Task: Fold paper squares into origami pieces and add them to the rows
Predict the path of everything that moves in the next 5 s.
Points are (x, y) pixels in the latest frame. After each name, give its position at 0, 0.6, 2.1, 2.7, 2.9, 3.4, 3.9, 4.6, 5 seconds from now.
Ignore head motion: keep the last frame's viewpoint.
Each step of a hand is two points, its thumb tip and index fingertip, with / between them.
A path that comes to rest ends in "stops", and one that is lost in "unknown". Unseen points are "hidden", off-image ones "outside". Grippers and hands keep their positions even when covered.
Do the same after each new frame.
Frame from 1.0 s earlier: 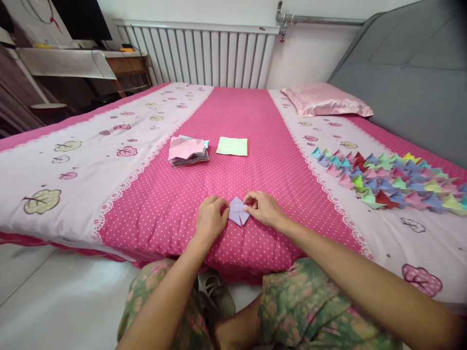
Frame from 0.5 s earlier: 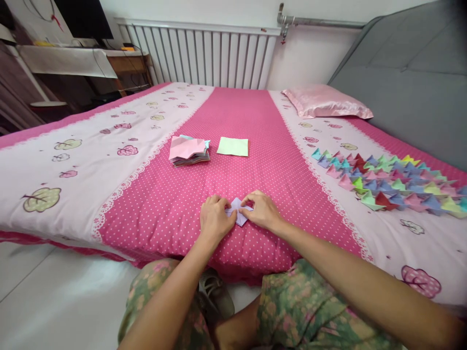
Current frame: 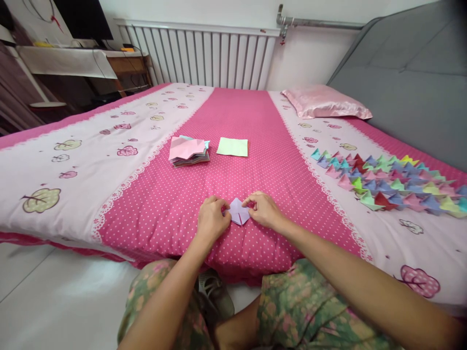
purple origami paper: (239, 212) (239, 213) (234, 211) (234, 197) (234, 198) (238, 204) (233, 204) (235, 204) (244, 221)
left hand: (225, 212)/(229, 209) (221, 206)/(228, 209) (218, 209)/(229, 207) (238, 206)/(237, 204) (236, 204)/(235, 207) (238, 207)/(235, 213) (237, 208)/(238, 210) (236, 209)/(237, 209) (244, 217)/(245, 222)
right hand: (252, 209)/(243, 206) (257, 215)/(241, 206) (246, 211)/(237, 206) (240, 206)/(240, 199) (239, 208)/(239, 200) (241, 203)/(241, 196) (241, 207)/(232, 204) (243, 205)/(238, 201) (239, 203)/(239, 205)

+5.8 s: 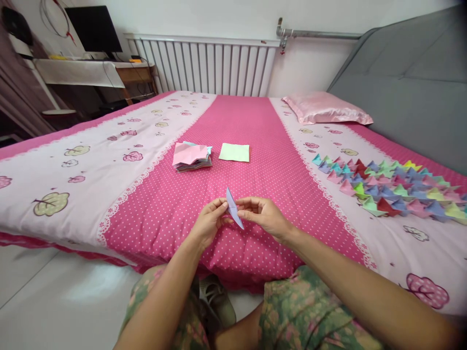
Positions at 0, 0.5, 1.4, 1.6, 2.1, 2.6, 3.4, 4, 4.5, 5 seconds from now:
purple origami paper: (233, 209) (233, 209) (235, 209) (238, 207) (246, 214) (240, 208) (240, 216) stops
left hand: (231, 204)/(232, 204) (231, 203)/(232, 203) (232, 205)/(232, 204) (234, 206)/(236, 206) (241, 209)/(241, 209) (239, 209)/(237, 197) (238, 218)/(239, 207) (235, 222)/(241, 217) (236, 213)/(237, 219) (232, 213)/(234, 213)
right hand: (238, 213)/(233, 204) (239, 213)/(234, 203) (240, 213)/(235, 207) (241, 212)/(236, 203) (245, 210)/(238, 205) (248, 210)/(234, 203) (241, 210)/(239, 203) (248, 222)/(240, 216) (246, 214)/(243, 214) (242, 212)/(240, 211)

